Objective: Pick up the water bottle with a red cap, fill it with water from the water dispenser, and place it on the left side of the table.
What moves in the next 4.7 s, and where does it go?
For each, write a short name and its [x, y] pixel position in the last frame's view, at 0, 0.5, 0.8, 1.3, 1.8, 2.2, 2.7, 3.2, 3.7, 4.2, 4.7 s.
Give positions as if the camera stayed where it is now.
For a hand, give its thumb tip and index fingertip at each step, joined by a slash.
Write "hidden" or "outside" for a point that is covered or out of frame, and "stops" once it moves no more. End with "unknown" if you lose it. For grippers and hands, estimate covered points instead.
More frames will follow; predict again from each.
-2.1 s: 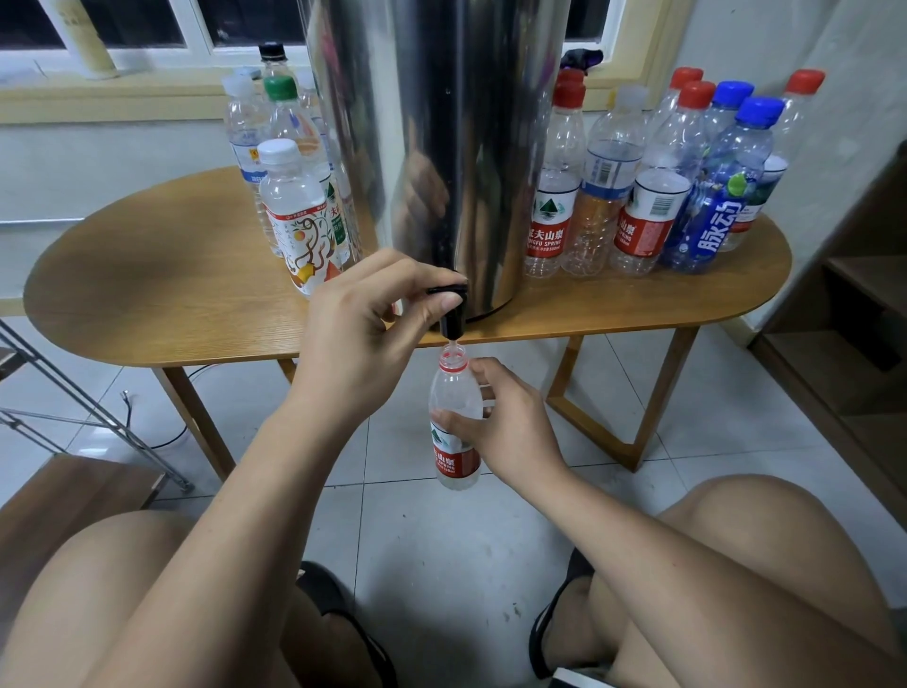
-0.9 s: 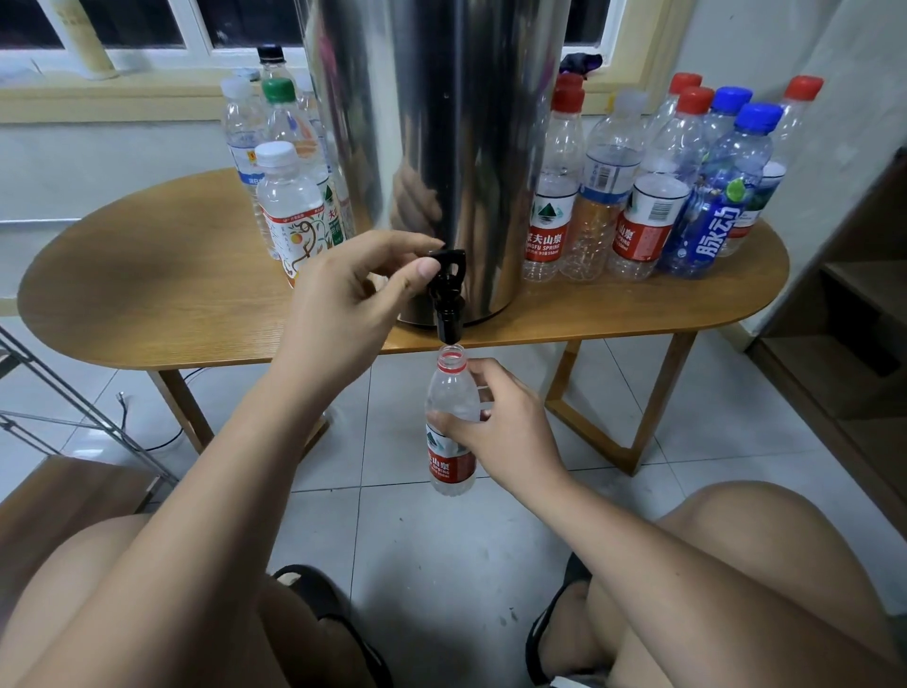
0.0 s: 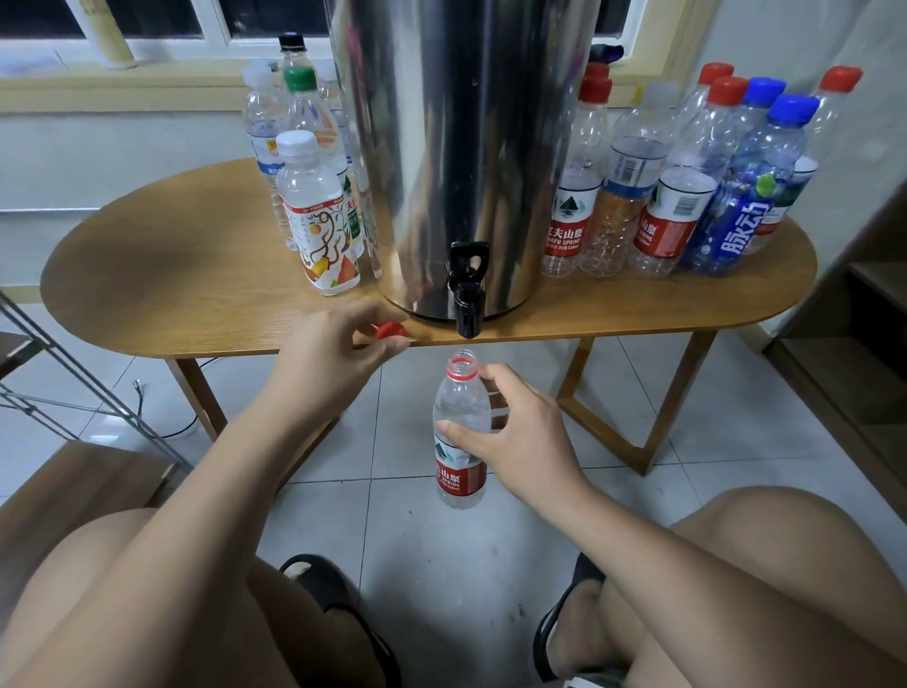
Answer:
clear bottle with red and white label: [461, 433] [454, 444] [454, 446] [452, 444] [457, 441] [456, 443] [454, 447] [457, 446] [462, 437] [465, 432] [474, 418]
red bottle cap: [388, 331] [446, 368] [444, 375] [444, 372] [451, 372] [445, 376] [441, 378] [446, 379] [449, 382] [454, 371] [486, 347]
left hand: [405, 340]/[404, 325] [465, 387]/[457, 361] [473, 395]/[448, 375] [468, 388]/[452, 368] [457, 386]/[466, 356] [452, 389]/[465, 368] [482, 398]/[425, 376] [452, 392]/[468, 365] [445, 400]/[475, 369] [467, 386]/[476, 355] [473, 453]/[458, 381]
right hand: [441, 422]/[466, 378] [430, 435]/[451, 384] [428, 441]/[448, 395] [426, 439]/[446, 392] [434, 431]/[453, 390] [431, 435]/[451, 398] [433, 438]/[448, 399] [431, 432]/[449, 396] [437, 427]/[452, 391] [441, 421]/[459, 382] [463, 403]/[481, 357]

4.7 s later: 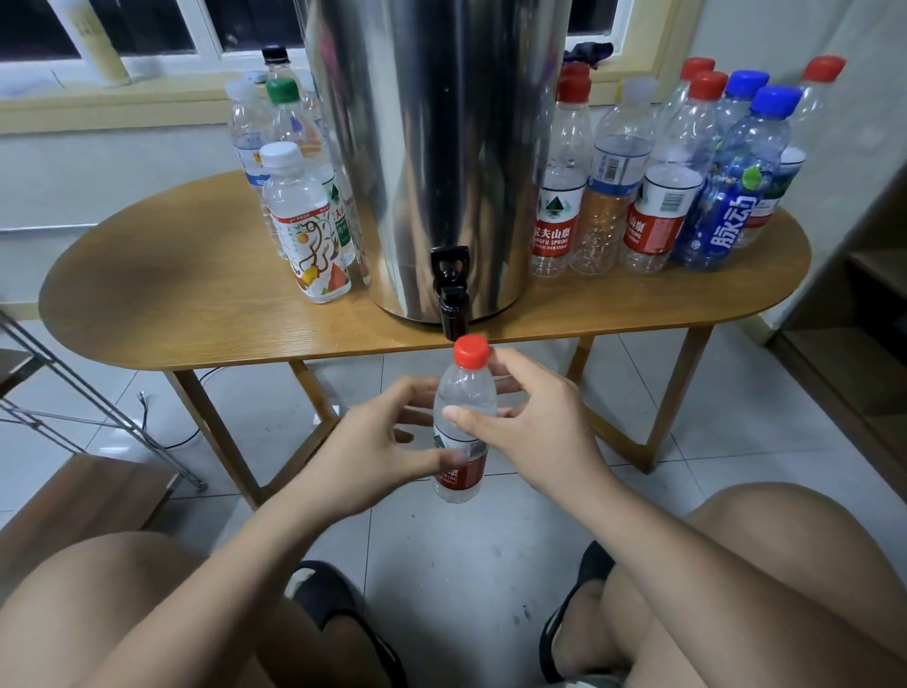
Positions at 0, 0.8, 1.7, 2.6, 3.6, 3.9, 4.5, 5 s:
clear bottle with red and white label: [463, 421] [336, 303] [314, 208] stops
clear bottle with red and green picture label: [787, 159] [787, 159] [787, 159] [787, 159] [786, 157] [813, 178] [721, 263] [483, 416]
red bottle cap: [472, 350] [294, 196] [280, 112] stops
red bottle cap: [823, 68] [823, 68] [823, 68] [823, 68] [827, 67] [876, 78] [788, 141] [474, 319]
left hand: [463, 456]/[448, 385] [355, 319]/[330, 281] [324, 258]/[269, 220] [486, 363]/[474, 357] [584, 360]/[578, 360] [581, 365]/[574, 364] [556, 383]/[551, 374] [460, 366]/[452, 332]
right hand: [452, 407]/[469, 360] [448, 424]/[458, 383] [451, 443]/[449, 410] [648, 303]/[652, 288] [746, 182]/[775, 158] [763, 213]/[809, 181] [673, 314]/[698, 251] [470, 460]/[479, 398]

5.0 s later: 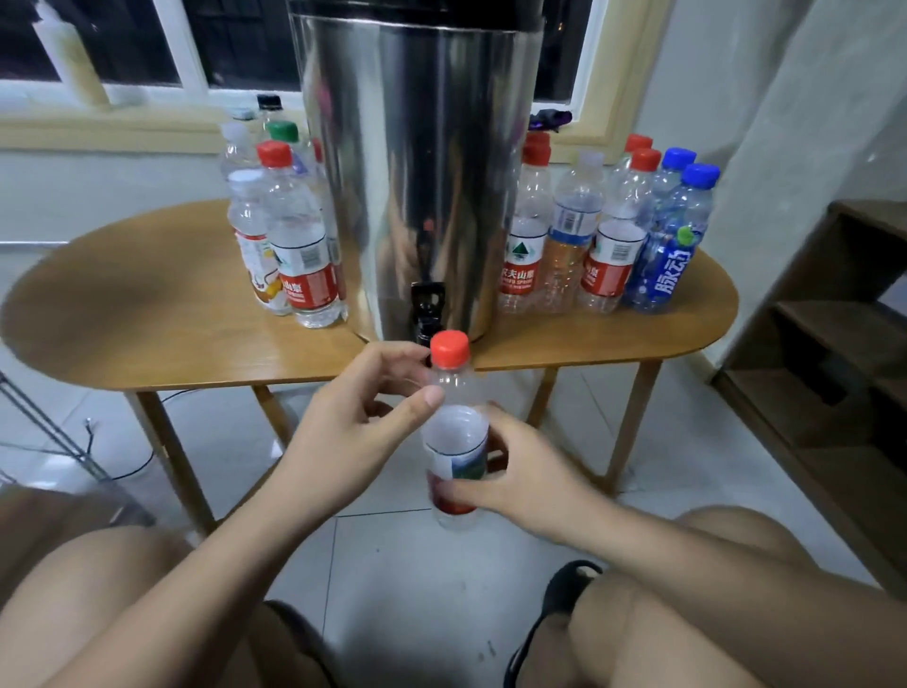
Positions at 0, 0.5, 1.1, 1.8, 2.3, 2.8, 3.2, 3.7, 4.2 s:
clear bottle with red and green picture label: [455, 437] [404, 491] [436, 514] [450, 494] [447, 483] [457, 469] [451, 463] [445, 451] [445, 455]
red bottle cap: [449, 348] [400, 407] [413, 429] [411, 424] [367, 366] [341, 360] [343, 362] hidden hidden
black dispenser tap lever: [427, 298] [427, 298] [427, 298] [427, 298] [427, 298] [427, 298] [427, 298] [431, 299] [432, 325]
left hand: [435, 390]/[428, 358] [416, 415]/[413, 391] [414, 440]/[435, 415] [415, 442]/[437, 404] [385, 382]/[377, 356] [362, 373]/[352, 343] [361, 312]/[355, 295] [420, 297]/[430, 281] [420, 325]/[422, 318]
right hand: [442, 481]/[451, 422] [395, 493]/[410, 415] [409, 490]/[419, 440] [410, 483]/[429, 430] [411, 473]/[432, 425] [422, 454]/[448, 409] [420, 441]/[447, 397] [420, 429]/[442, 387] [418, 431]/[442, 393]

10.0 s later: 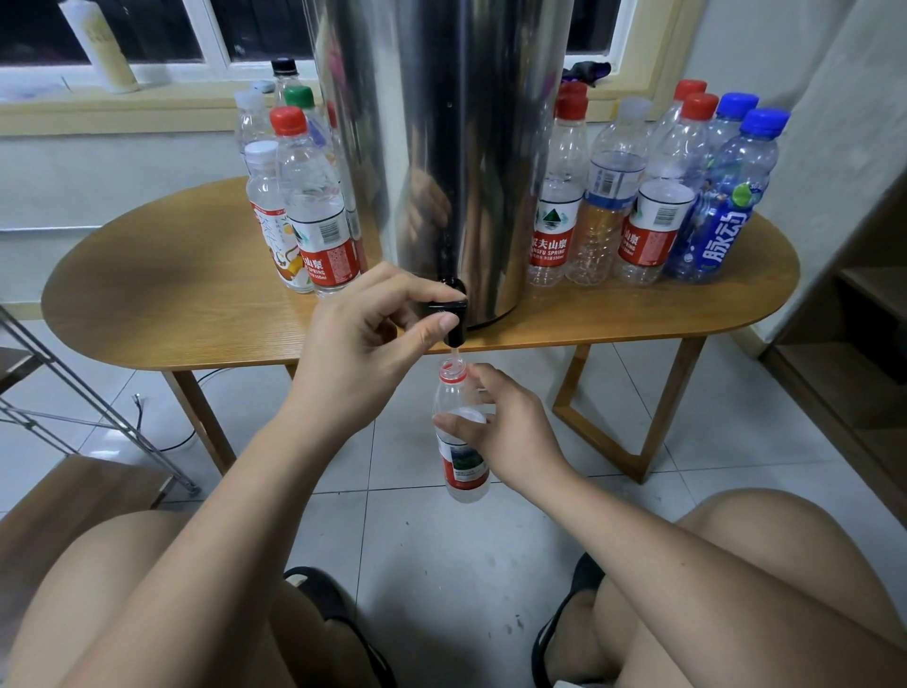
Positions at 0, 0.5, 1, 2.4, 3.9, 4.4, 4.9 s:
black dispenser tap lever: [449, 305] [448, 305] [448, 304] [448, 304] [448, 302] [449, 298] [452, 271]
left hand: [446, 320]/[451, 302] [446, 319]/[451, 300] [446, 319]/[451, 301] [445, 319]/[453, 300] [445, 311]/[451, 298] [445, 305]/[450, 290] [445, 270]/[454, 262]

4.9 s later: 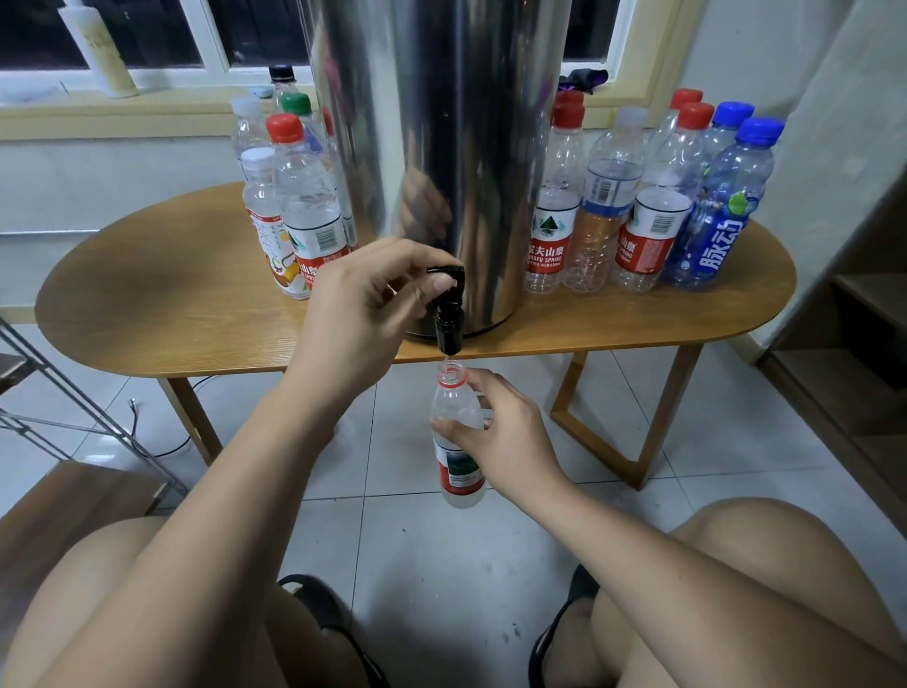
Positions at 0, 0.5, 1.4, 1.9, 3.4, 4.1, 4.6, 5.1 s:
clear bottle with red and green picture label: [458, 438] [458, 437] [454, 443] [455, 438] [453, 441] [443, 457] stops
red bottle cap: hidden hidden [364, 352] hidden [357, 349] [431, 387] [434, 395] [434, 395]
left hand: [441, 279]/[449, 270] [407, 282]/[408, 284] [391, 284]/[393, 261] [443, 290]/[451, 266] [373, 366]/[374, 336] [442, 406]/[439, 375] [437, 411]/[450, 385] [451, 410]/[449, 390]
right hand: [438, 417]/[456, 373] [436, 418]/[453, 374] [434, 423]/[451, 377] [439, 415]/[452, 370] [435, 419]/[451, 376] [421, 442]/[437, 398] [418, 444]/[432, 401] [421, 443]/[434, 412]

